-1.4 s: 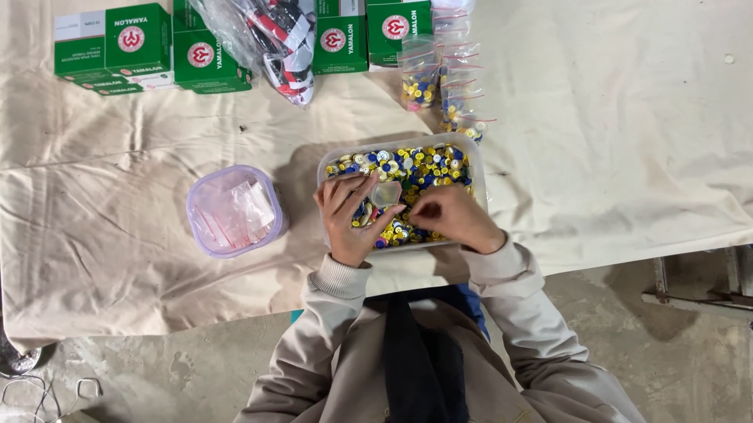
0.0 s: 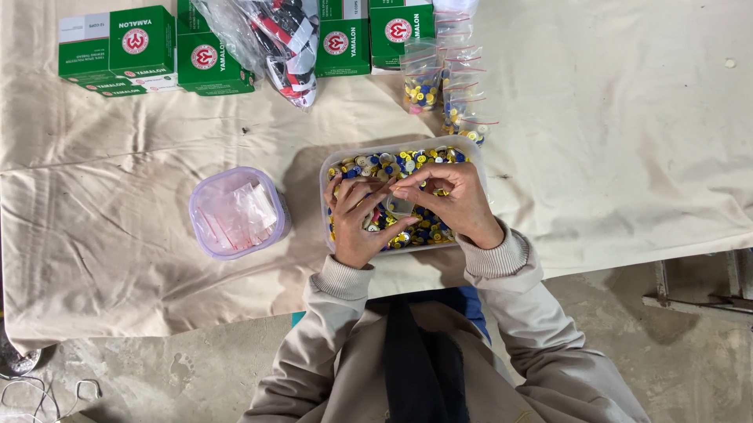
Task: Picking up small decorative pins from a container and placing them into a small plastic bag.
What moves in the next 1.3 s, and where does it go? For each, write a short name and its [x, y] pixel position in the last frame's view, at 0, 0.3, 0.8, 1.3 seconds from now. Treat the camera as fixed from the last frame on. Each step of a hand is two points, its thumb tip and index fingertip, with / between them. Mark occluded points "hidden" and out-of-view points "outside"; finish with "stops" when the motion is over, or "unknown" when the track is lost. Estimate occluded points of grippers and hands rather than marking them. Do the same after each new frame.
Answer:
right hand: [396, 191]/[395, 183] [394, 194]/[393, 187] [393, 198]/[393, 192] [420, 185]/[414, 174]

